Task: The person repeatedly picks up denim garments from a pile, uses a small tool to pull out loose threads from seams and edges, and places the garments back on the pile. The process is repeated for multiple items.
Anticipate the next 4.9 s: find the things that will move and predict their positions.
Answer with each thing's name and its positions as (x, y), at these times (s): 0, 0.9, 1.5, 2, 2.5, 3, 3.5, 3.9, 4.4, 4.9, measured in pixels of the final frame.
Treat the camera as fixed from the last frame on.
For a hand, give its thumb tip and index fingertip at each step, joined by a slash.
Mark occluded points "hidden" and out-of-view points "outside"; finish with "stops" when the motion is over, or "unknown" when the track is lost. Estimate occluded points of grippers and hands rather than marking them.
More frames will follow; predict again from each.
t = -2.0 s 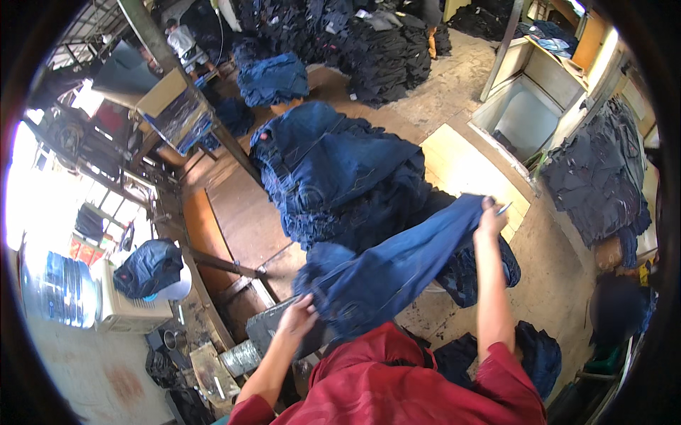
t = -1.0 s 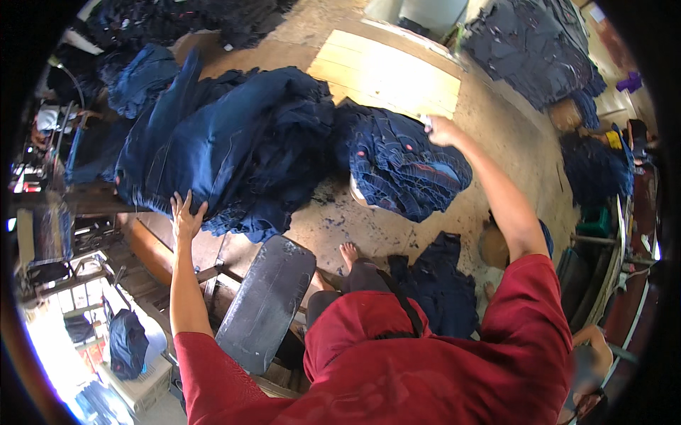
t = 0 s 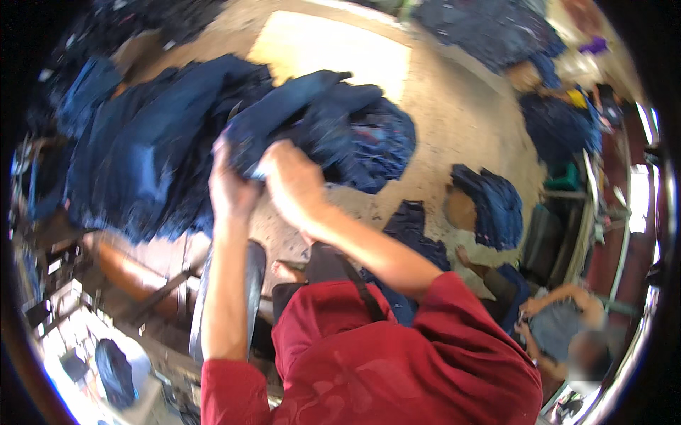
blue denim jeans: (298, 119) (245, 289) (250, 263) (262, 233) (249, 266) (238, 260) (246, 298) (255, 296) (251, 300) (247, 301)
small white blade tool: (259, 172) hidden hidden (360, 51) (231, 356) (219, 85) (246, 283) (232, 292) (236, 295) (224, 283)
left hand: (220, 143)/(235, 131) (200, 363)/(198, 364) (220, 312)/(198, 302) (308, 233)/(270, 202) (309, 243)/(294, 224) (254, 306)/(217, 295) (235, 270)/(192, 255) (226, 247)/(218, 257) (216, 239)/(214, 251) (213, 237)/(213, 255)
right hand: (269, 171)/(270, 165) (285, 227)/(290, 248) (299, 117)/(304, 115) (315, 36)/(343, 61) (224, 347)/(225, 347) (186, 109)/(221, 108) (252, 286)/(244, 276) (238, 295)/(234, 294) (242, 301)/(235, 297) (227, 286)/(225, 284)

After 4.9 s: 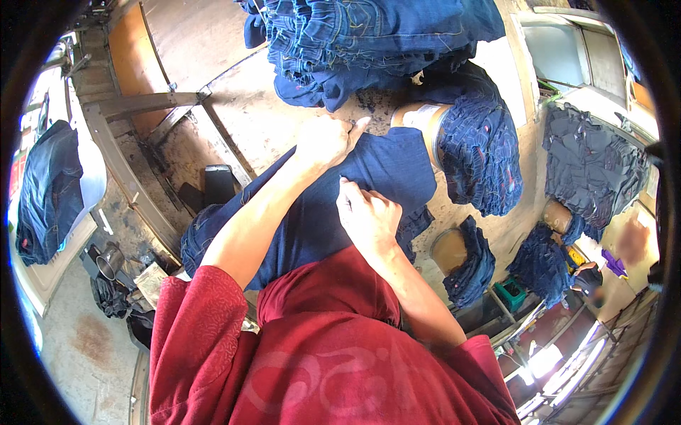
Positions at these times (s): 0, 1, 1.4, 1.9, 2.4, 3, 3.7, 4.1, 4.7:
blue denim jeans: (317, 207) (320, 210) (322, 208) (327, 210) (335, 196) (312, 215) (307, 213) (308, 215) (311, 208)
small white blade tool: (344, 184) (351, 188) (356, 196) (464, 192) (470, 143) (292, 243) (283, 229) (286, 229) (292, 231)
left hand: (366, 124)/(339, 136) (367, 124)/(341, 136) (368, 125)/(341, 135) (324, 146)/(307, 139) (308, 243)/(302, 210) (282, 222)/(266, 201) (276, 210)/(267, 195) stops
right hand: (345, 191)/(344, 186) (351, 192)/(352, 192) (352, 196)/(355, 196) (449, 179)/(445, 185) (457, 133)/(456, 145) (297, 250)/(292, 242) (285, 235)/(285, 234) (287, 236)/(288, 235) (292, 236)/(291, 234)

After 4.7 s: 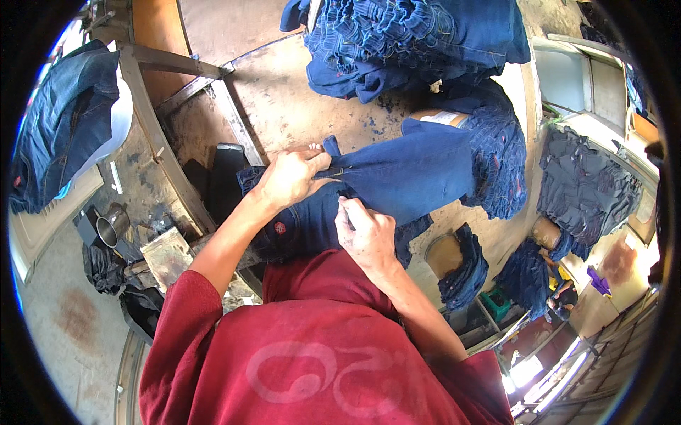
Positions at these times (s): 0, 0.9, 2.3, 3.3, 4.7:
blue denim jeans: (367, 183) (366, 185) (367, 184) (359, 195) (369, 209)
small white blade tool: (344, 204) (344, 210) (351, 214) (399, 207) (406, 262)
left hand: (326, 182)/(322, 163) (323, 179)/(327, 160) (323, 176)/(324, 158) (285, 221)/(242, 212) (323, 284)/(322, 250)
right hand: (342, 209)/(343, 207) (343, 215)/(344, 213) (349, 218)/(349, 209) (400, 213)/(397, 205) (412, 267)/(411, 263)

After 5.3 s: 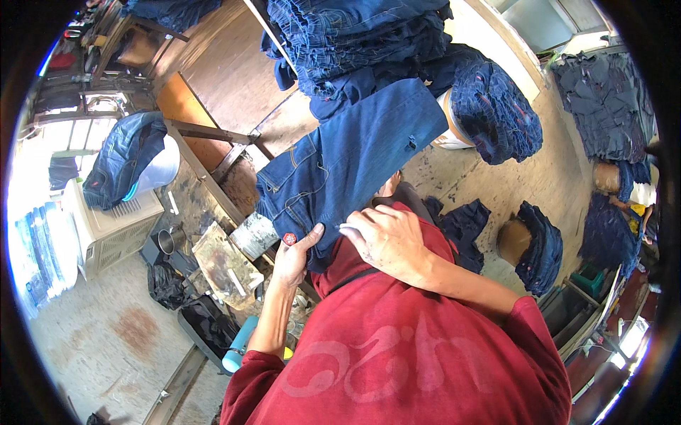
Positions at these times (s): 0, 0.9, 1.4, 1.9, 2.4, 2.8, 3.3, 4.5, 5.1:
blue denim jeans: (346, 165) (346, 165) (342, 162) (340, 161) (337, 159) (336, 160) (345, 159) (360, 149) (361, 148)
small white blade tool: (345, 227) (350, 223) (339, 197) (336, 195) (328, 203) (325, 207) (409, 110) (430, 137) (429, 139)
left hand: (320, 227)/(316, 214) (322, 229)/(320, 215) (311, 218)/(307, 205) (312, 217)/(310, 204) (312, 215)/(313, 205) (307, 215)/(309, 206) (233, 221)/(215, 241) (410, 154)/(407, 159) (400, 156)/(401, 160)
right hand: (346, 226)/(360, 225) (350, 225)/(360, 224) (337, 196)/(350, 198) (340, 198)/(345, 193) (333, 208)/(330, 196) (328, 211)/(325, 200) (398, 118)/(406, 108) (417, 139)/(435, 147) (418, 143)/(429, 148)

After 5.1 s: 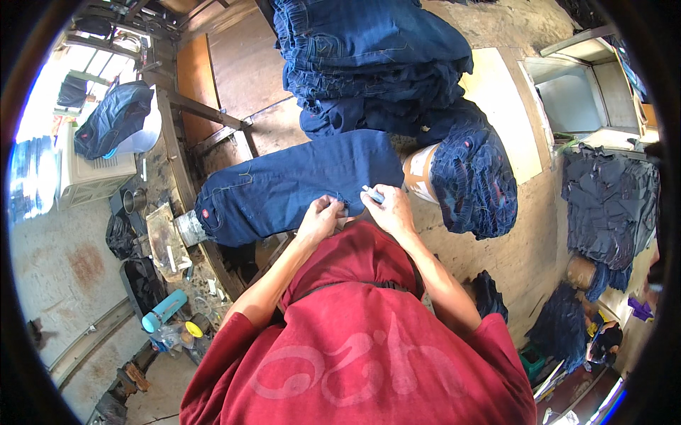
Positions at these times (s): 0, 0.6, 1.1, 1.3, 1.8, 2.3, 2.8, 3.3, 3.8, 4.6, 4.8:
blue denim jeans: (303, 183) (297, 183) (309, 182) (314, 181) (356, 165) (341, 164) (308, 192) (285, 186) (280, 170) (286, 177) (289, 174)
small white blade tool: (373, 194) (369, 189) (404, 204) (436, 167) (461, 173) (346, 209) (344, 226) (311, 206) (280, 182) (420, 160) (284, 181)
left hand: (339, 201)/(339, 205) (335, 219)/(335, 187) (230, 154)/(228, 155) (229, 187)/(200, 180) (362, 212)/(356, 199) (282, 150)/(298, 150) (265, 253)/(268, 242) (308, 144)/(294, 131) (312, 133)/(292, 142) (316, 131)/(307, 126) (311, 130)/(308, 124)
right hand: (360, 195)/(371, 202) (368, 189)/(375, 189) (409, 177)/(399, 188) (419, 159)/(429, 166) (449, 163)/(449, 182) (328, 218)/(341, 199) (326, 233)/(338, 237) (308, 212)/(314, 197) (285, 187)/(283, 180) (406, 158)/(414, 161) (287, 190)/(284, 181)

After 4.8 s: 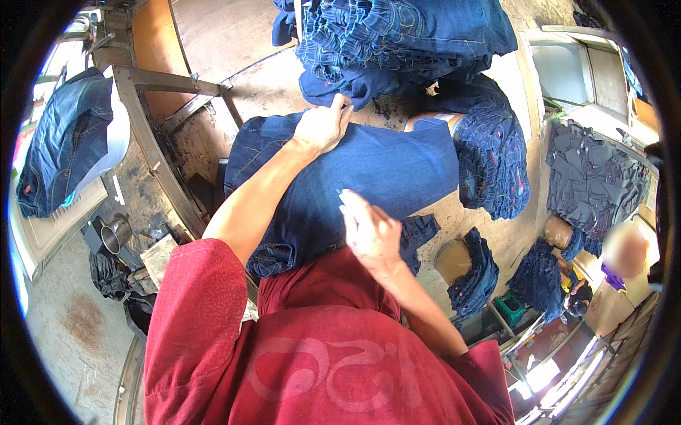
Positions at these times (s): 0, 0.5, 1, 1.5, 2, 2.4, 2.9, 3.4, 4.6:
blue denim jeans: (340, 181) (339, 180) (339, 178) (344, 180) (344, 182) (345, 183) (344, 189) (342, 204) (349, 208)
small white blade tool: (344, 197) (345, 208) (343, 198) (348, 205) (354, 215) (354, 211) (386, 196) (365, 192) (383, 200)
left hand: (349, 113)/(343, 104) (349, 110)/(344, 104) (349, 111)/(346, 104) (350, 112)/(345, 105) (349, 111)/(344, 105) (349, 112)/(344, 106) (345, 124)/(331, 112) (316, 220)/(312, 216) (348, 219)/(347, 215)
right hand: (347, 207)/(346, 197) (347, 219)/(345, 210) (346, 211)/(343, 200) (353, 217)/(349, 212) (355, 218)/(354, 215) (355, 217)/(353, 210) (380, 200)/(385, 194) (362, 188)/(374, 193) (362, 200)/(378, 208)

